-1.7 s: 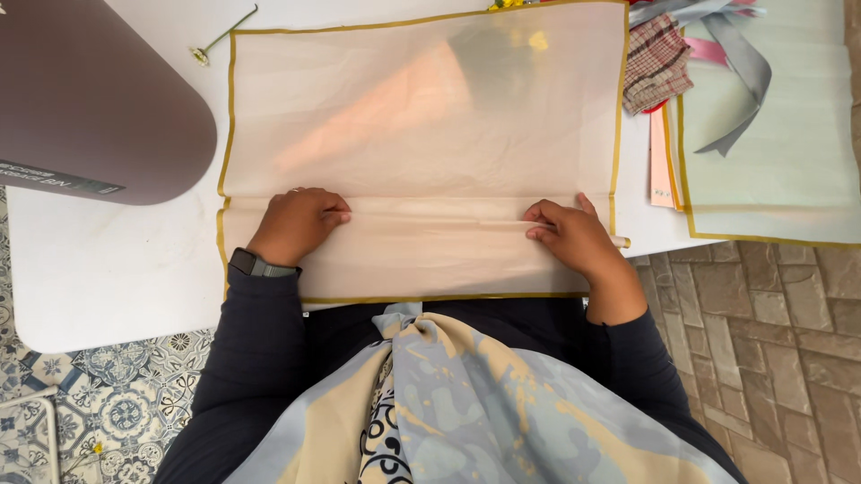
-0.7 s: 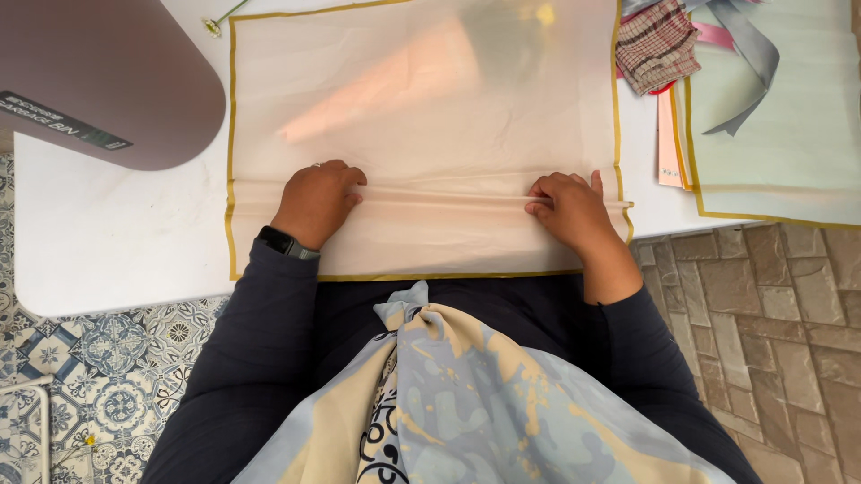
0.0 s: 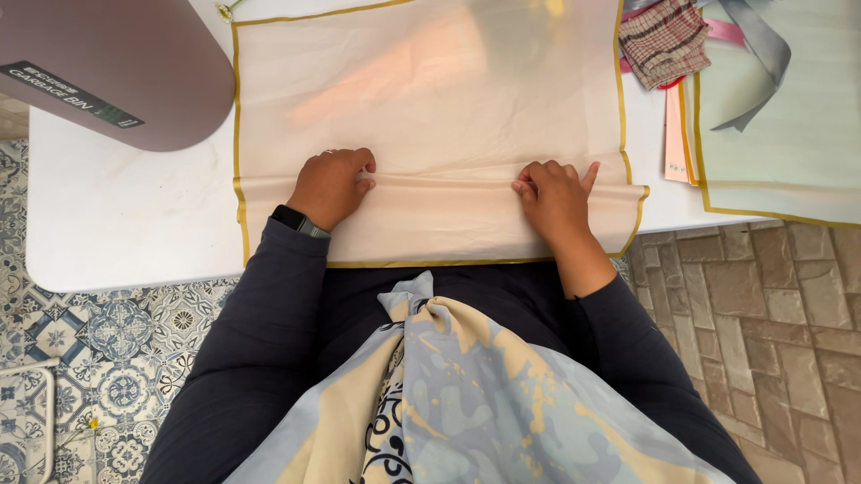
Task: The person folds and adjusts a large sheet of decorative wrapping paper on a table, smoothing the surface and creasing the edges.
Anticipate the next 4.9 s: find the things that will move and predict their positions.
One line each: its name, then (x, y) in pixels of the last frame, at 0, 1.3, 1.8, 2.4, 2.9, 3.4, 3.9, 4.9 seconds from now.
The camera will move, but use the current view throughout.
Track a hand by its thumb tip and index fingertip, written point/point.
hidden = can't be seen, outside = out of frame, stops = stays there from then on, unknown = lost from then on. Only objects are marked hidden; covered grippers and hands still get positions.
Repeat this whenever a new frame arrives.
pink wrapping paper with gold border: (430, 129) (429, 125) (429, 122) (426, 119) (434, 118) (431, 120) (430, 122) (423, 107)
left hand: (364, 186)/(365, 179) (473, 234)/(472, 190) (476, 233)/(470, 188) (475, 223)/(467, 182) (487, 223)/(480, 179) (487, 226)/(480, 179) (504, 218)/(507, 181) (522, 210)/(512, 172)
right hand: (519, 186)/(526, 186) (545, 178)/(550, 173) (608, 181)/(611, 177) (509, 198)/(508, 180) (545, 182)/(547, 178) (597, 186)/(601, 187) (595, 188)/(602, 185) (629, 55)/(625, 46)

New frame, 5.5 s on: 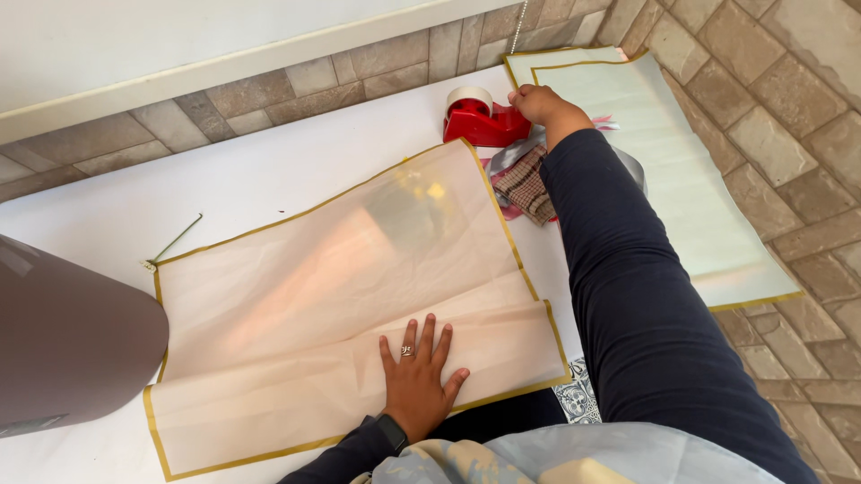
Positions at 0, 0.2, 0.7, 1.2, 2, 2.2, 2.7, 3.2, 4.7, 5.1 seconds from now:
pink wrapping paper with gold border: (352, 309) (352, 307) (353, 299) (357, 298) (355, 303) (350, 301) (349, 294) (348, 291) (351, 280) (356, 275)
red tape dispenser: (484, 122) (485, 121) (501, 123) (502, 123) (503, 124) (499, 125) (491, 129) stops
silver and pink ribbon bow: (522, 152) (522, 152) (522, 152) (522, 152) (522, 152) (522, 152) (550, 161) (530, 180) stops
left hand: (465, 370)/(449, 330) (465, 367)/(448, 329) (465, 368)/(451, 328) (464, 365)/(452, 326) (468, 349)/(453, 315) (465, 337)/(449, 305) (458, 317)/(442, 288) (457, 314)/(440, 287) stops
right hand: (513, 91)/(518, 95) (513, 100)/(518, 105) (519, 124)/(522, 134) (531, 123)/(528, 131) (537, 144)/(534, 155) (535, 145)/(534, 155) (540, 158)/(540, 162) (628, 199)/(634, 200) (453, 253)/(459, 244) (471, 242)/(469, 240)

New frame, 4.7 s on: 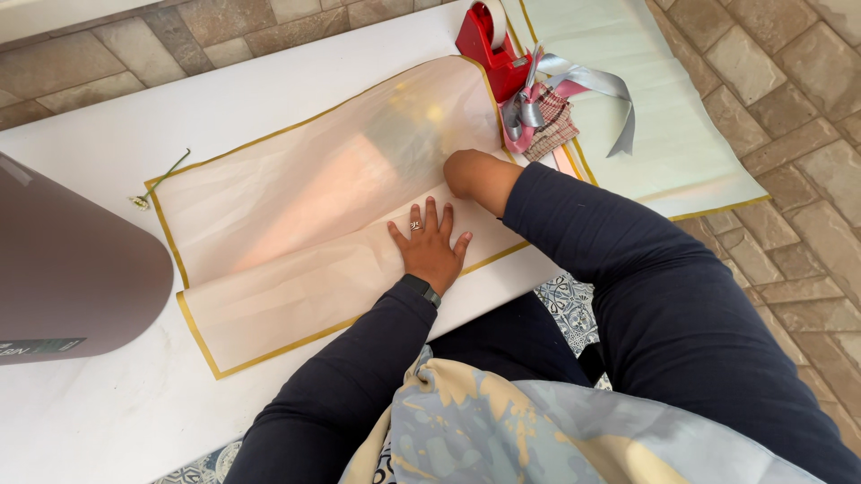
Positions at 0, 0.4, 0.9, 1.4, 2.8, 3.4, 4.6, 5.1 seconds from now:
left hand: (467, 232)/(448, 210) (467, 232)/(450, 209) (463, 230)/(446, 208) (461, 229)/(444, 208) (381, 276)/(370, 248) (282, 321)/(257, 292) (471, 282)/(464, 248) (474, 286)/(468, 251)
right hand: (455, 187)/(460, 179) (471, 177)/(467, 176) (474, 183)/(497, 163) (465, 183)/(470, 176) (467, 227)/(463, 203) (467, 234)/(463, 206) (503, 266)/(489, 234) (502, 268)/(492, 244)

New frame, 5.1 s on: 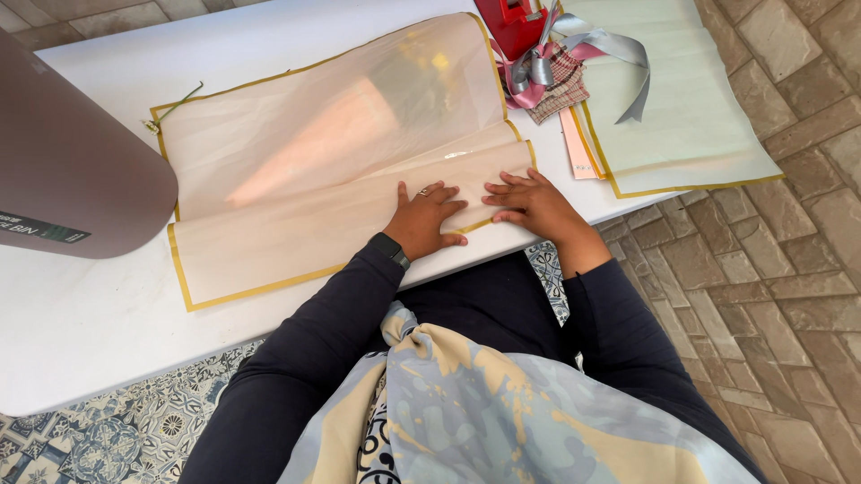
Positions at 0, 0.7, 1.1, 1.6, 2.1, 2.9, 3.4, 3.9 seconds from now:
pink wrapping paper with gold border: (344, 159) (344, 158) (346, 153) (347, 149) (347, 144) (352, 139) stops
left hand: (464, 242)/(462, 207) (455, 241)/(455, 210) (388, 217)/(391, 215) (252, 263)/(253, 264) (256, 240)/(231, 244) (245, 220)/(221, 223) (342, 220)/(339, 196) (494, 223)/(481, 187)
right hand: (494, 226)/(487, 201) (501, 200)/(495, 198) (499, 179)/(503, 183) (495, 183)/(504, 180) (503, 184)/(506, 176) (514, 180)/(515, 179) stops

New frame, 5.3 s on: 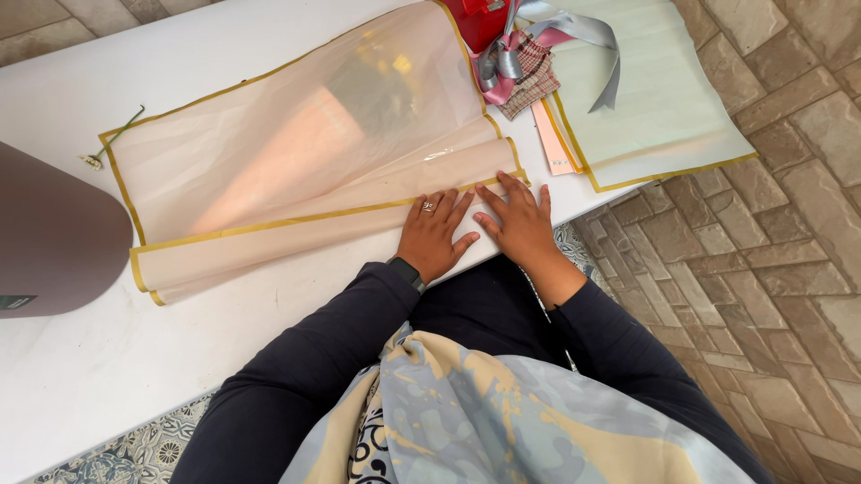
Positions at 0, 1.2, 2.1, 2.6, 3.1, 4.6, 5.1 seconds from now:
red tape dispenser: (478, 19) outside stops
right hand: (477, 214)/(478, 190) outside (508, 5)/(508, 13) (509, 10)/(511, 15) (538, 12)/(533, 10) (464, 175)/(461, 151) (492, 164)/(513, 138)

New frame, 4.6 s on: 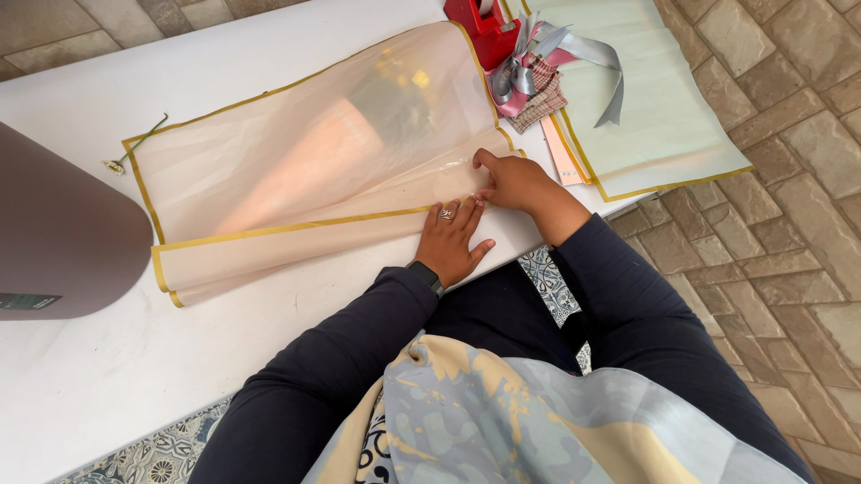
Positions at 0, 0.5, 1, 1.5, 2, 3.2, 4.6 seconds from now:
pink wrapping paper with gold border: (334, 161) (333, 161) (334, 159) (336, 160) (339, 163) (368, 153) (408, 187)
right hand: (481, 191)/(478, 168) (506, 180)/(526, 156) (495, 183)/(518, 163) (498, 186)/(521, 171) (496, 211)/(495, 195) (528, 168)/(617, 84) (597, 193)/(595, 174)

